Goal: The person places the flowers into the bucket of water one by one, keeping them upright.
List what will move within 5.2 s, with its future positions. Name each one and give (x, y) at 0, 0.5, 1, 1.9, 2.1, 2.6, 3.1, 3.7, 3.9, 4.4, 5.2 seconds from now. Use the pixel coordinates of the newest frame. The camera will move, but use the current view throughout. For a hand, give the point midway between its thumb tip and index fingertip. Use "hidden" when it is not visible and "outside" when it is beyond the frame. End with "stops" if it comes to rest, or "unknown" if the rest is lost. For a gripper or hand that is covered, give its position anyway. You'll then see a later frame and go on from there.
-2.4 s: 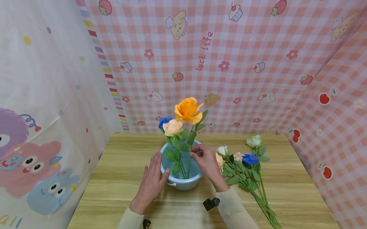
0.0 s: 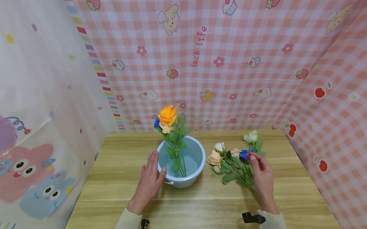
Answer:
pale green rose: (251, 137) (251, 137) (251, 137) (250, 137) (251, 137) (255, 132) (265, 118) (272, 107) (272, 104) (267, 98) (249, 88)
right hand: (246, 152) (257, 160) (258, 168) (256, 174) (256, 174) (259, 172) (263, 165) (263, 158) (262, 157) (255, 154) (235, 149)

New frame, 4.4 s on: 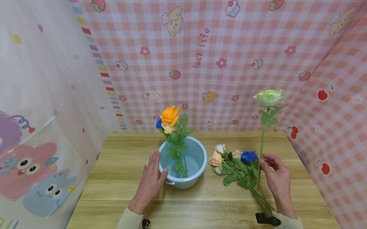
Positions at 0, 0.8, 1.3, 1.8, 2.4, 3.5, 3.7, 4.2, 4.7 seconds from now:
pale green rose: (270, 99) (251, 89) (239, 81) (231, 75) (217, 74) (191, 105) (188, 105) (177, 103) (173, 108)
right hand: (257, 156) (237, 150) (224, 147) (213, 142) (200, 140) (189, 154) (189, 154) (187, 154) (185, 154)

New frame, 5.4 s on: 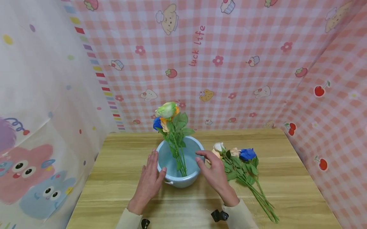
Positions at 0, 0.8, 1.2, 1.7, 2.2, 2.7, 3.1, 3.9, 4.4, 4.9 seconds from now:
blue rose: (247, 155) (247, 155) (247, 155) (247, 155) (247, 155) (247, 155) (247, 155) (249, 154) (254, 144) (256, 137)
right hand: (194, 154) (227, 160) (241, 162) (254, 164) (258, 169) (257, 175) (256, 178) (257, 180) (261, 173) (262, 168)

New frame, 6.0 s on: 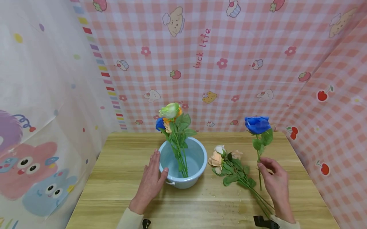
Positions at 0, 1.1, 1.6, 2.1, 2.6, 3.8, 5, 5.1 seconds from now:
blue rose: (257, 125) (245, 114) (239, 109) (234, 102) (226, 98) (190, 114) (192, 127) (192, 127)
right hand: (255, 158) (234, 151) (224, 147) (216, 142) (208, 138) (189, 147) (188, 150) (190, 150)

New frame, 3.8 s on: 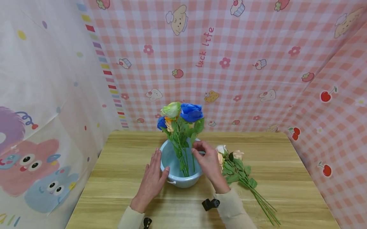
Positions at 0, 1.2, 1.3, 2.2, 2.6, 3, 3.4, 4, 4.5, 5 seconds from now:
blue rose: (192, 113) (193, 127) stops
right hand: (191, 146) (190, 149) (192, 149) (215, 153) (226, 156) (235, 159) (243, 163) (244, 168) (241, 172) (240, 174)

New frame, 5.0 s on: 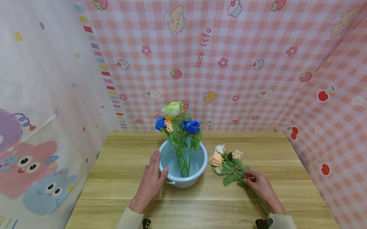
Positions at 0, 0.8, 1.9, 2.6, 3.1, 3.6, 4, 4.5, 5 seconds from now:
white rose: (220, 149) (220, 149) (229, 135) (236, 120) (232, 109) (224, 98) (219, 89) (206, 90) (191, 112)
right hand: (239, 174) (239, 174) (243, 166) (240, 156) (230, 148) (217, 141) (208, 134) (196, 133) (190, 146)

